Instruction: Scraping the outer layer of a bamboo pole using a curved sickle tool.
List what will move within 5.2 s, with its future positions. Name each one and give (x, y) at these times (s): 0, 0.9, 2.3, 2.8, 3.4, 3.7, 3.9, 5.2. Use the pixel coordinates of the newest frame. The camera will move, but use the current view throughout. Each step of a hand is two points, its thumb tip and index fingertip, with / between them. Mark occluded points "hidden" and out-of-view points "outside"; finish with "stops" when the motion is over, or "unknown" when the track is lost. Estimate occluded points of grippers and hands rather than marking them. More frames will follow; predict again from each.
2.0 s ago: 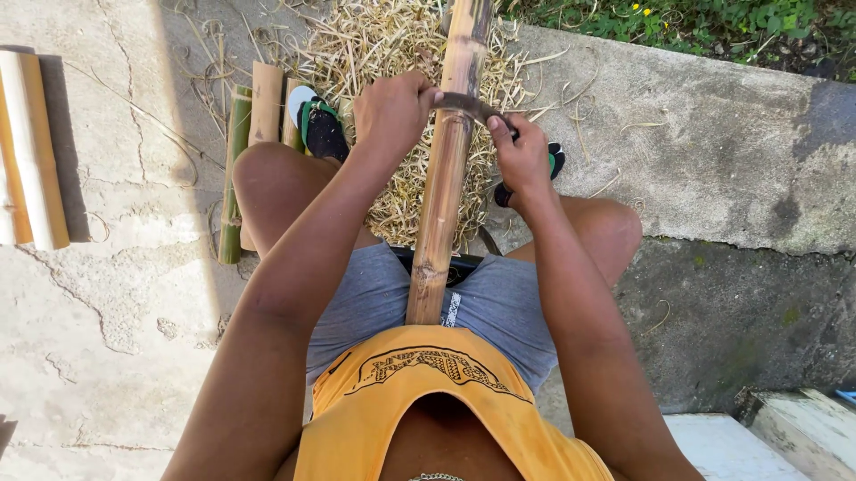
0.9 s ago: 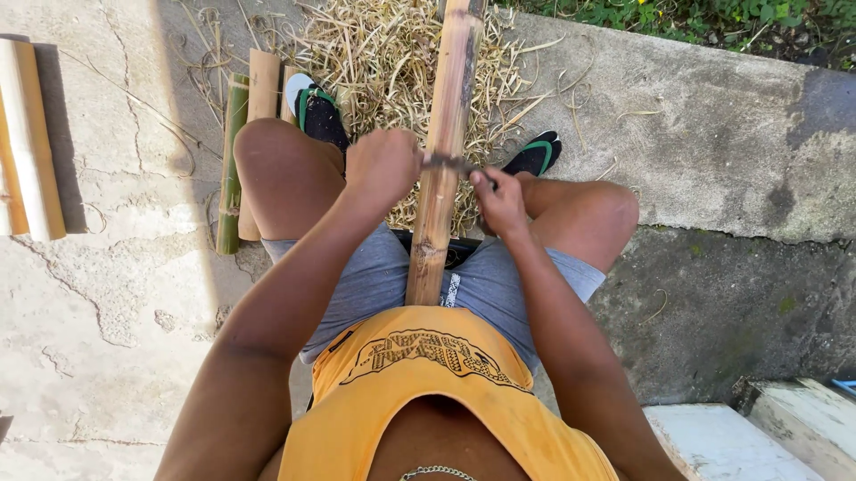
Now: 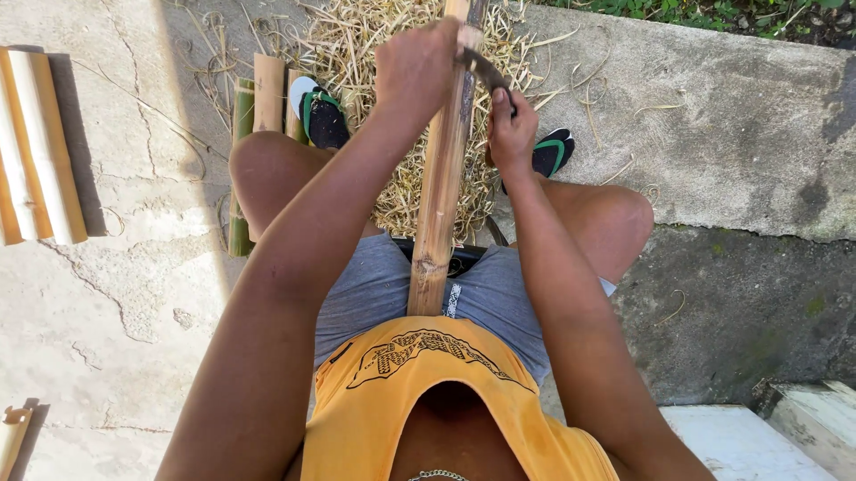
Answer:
curved metal sickle: (486, 69) (476, 34) (453, 100) (445, 215) (472, 69) (474, 48) (474, 44) outside
left hand: (457, 45)/(444, 42) (444, 13)/(433, 15) (419, 93)/(408, 96) (403, 214)/(386, 212) (422, 5)/(427, 37) outside/(435, 23) outside/(439, 19) outside
right hand: (499, 90)/(492, 112) (493, 58)/(496, 85) (473, 116)/(491, 137) (463, 228)/(477, 231) (511, 84)/(511, 72) (515, 62)/(512, 50) (517, 62)/(515, 48) (534, 5)/outside

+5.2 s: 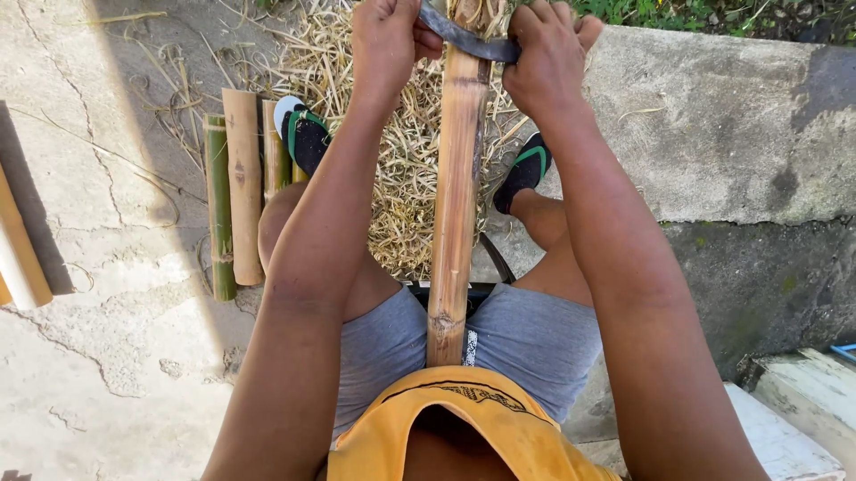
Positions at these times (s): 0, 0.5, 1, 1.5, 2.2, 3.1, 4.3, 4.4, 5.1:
curved metal sickle: (476, 47) (484, 100) (482, 57) (489, 86) (496, 92) (488, 108) (486, 64) (483, 68) (488, 95)
left hand: outside/(430, 19) (433, 65)/(442, 90) (421, 21)/(439, 47) (430, 55)/(441, 76) (486, 168)/(439, 132) (436, 68)/(443, 94) (422, 38)/(440, 62) (419, 35)/(437, 61) (430, 62)/(443, 87)
right hand: (530, 50)/(521, 37) (535, 101)/(527, 94) (536, 61)/(527, 58) (552, 78)/(540, 76) (540, 106)/(538, 99) (544, 109)/(535, 101) (544, 66)/(534, 63) (543, 58)/(532, 54) (554, 87)/(543, 85)

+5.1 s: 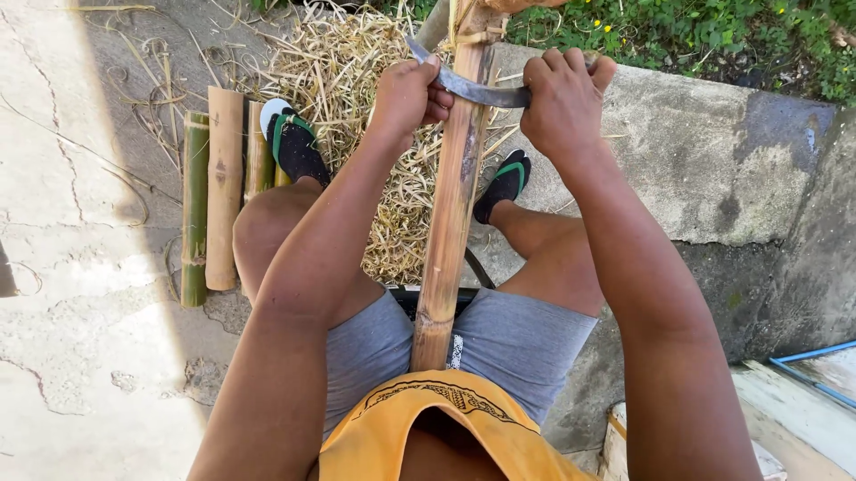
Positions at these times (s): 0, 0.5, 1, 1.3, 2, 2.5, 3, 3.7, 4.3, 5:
curved metal sickle: (484, 95) (484, 53) (485, 102) (486, 80) (480, 47) (481, 95) (488, 42) (488, 51) (486, 64) (482, 68)
left hand: (430, 58)/(441, 83) (426, 11)/(440, 35) (436, 52)/(446, 76) (436, 28)/(446, 52) outside/(440, 19) (438, 41)/(444, 70) outside/(441, 25) outside/(446, 27) (431, 12)/(444, 42) (424, 18)/(440, 40)
right hand: (545, 92)/(536, 89) (540, 50)/(531, 47) (531, 109)/(525, 97) (533, 92)/(528, 81) (528, 52)/(522, 36) (514, 98)/(513, 90) (525, 50)/(519, 41) (530, 51)/(527, 40) (519, 62)/(521, 53) (530, 64)/(524, 53)

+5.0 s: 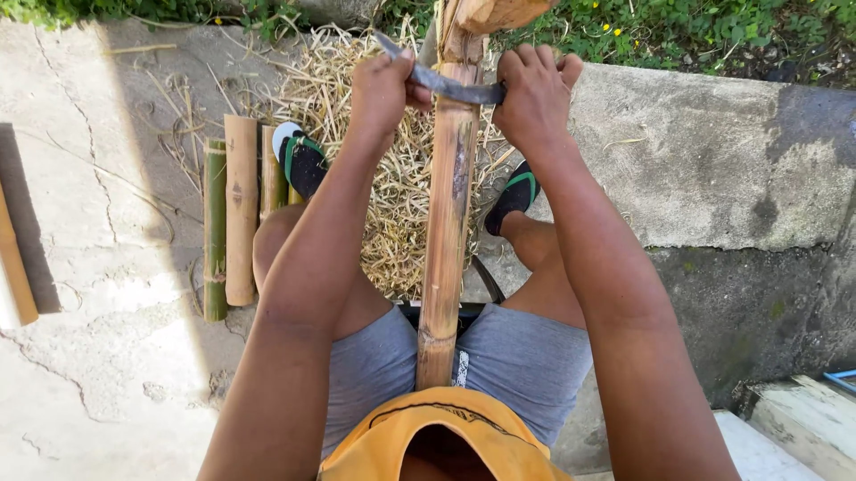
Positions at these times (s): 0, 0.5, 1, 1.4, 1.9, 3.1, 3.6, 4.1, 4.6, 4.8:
curved metal sickle: (465, 94) (483, 96) (478, 121) (474, 126) (466, 118) (475, 84) (470, 95) (472, 59) (476, 75) (477, 49)
left hand: (404, 52)/(421, 71) (476, 176)/(428, 117) (473, 159)/(438, 120) (420, 88)/(433, 109) (408, 78)/(422, 100) (415, 46)/(428, 70) (410, 58)/(420, 76) (411, 25)/(423, 43) (444, 64)/(435, 63) (440, 43)/(435, 45)
right hand: (513, 85)/(505, 75) (522, 106)/(520, 97) (528, 127)/(523, 118) (526, 125)/(518, 118) (521, 103)/(513, 98) (531, 80)/(519, 71) (523, 87)/(513, 79) (527, 57)/(515, 39) (503, 87)/(511, 112) (502, 67)/(516, 92)

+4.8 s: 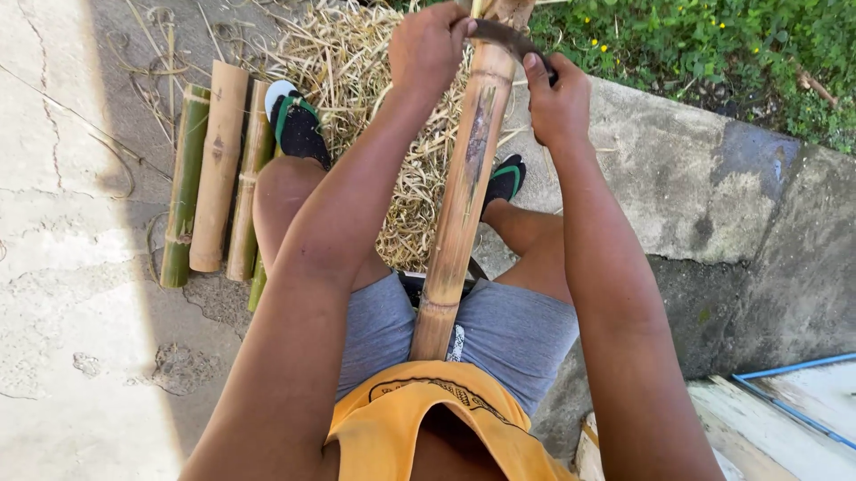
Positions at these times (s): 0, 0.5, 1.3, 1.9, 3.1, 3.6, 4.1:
curved metal sickle: (508, 37) (507, 64) (500, 117) (515, 69) (488, 180) (492, 133) (504, 69)
left hand: (474, 22)/(466, 23) (470, 35)/(464, 36) (461, 105)/(449, 107) (469, 59)/(462, 62) (451, 167)/(441, 169) (457, 115)/(449, 124) (459, 45)/(442, 54)
right hand: (529, 61)/(535, 89) (529, 76)/(536, 103) (519, 132)/(524, 158) (531, 102)/(531, 127) (501, 199)/(505, 212) (509, 152)/(506, 171) (521, 90)/(519, 116)

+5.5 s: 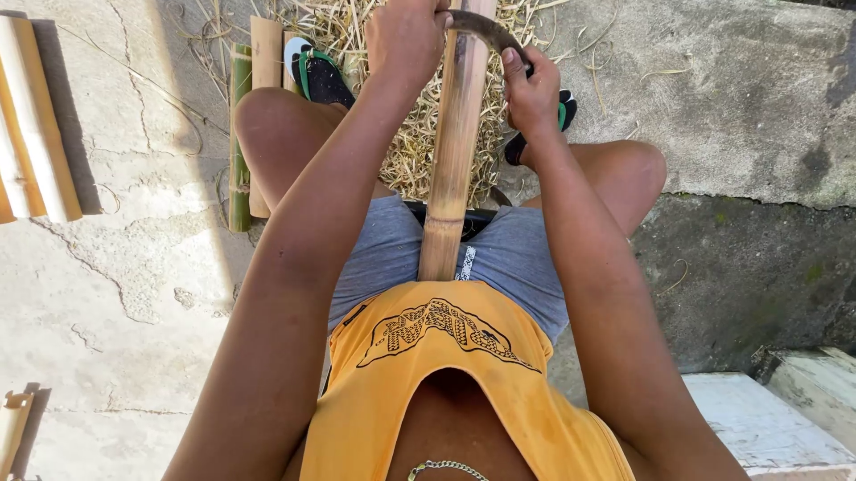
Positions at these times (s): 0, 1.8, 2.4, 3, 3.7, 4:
curved metal sickle: (487, 28) outside outside outside (474, 29) (455, 142)
right hand: (505, 53)/(507, 75) outside outside/(526, 6) outside/(519, 1) (491, 43)/(516, 68) (476, 137)/(498, 150)

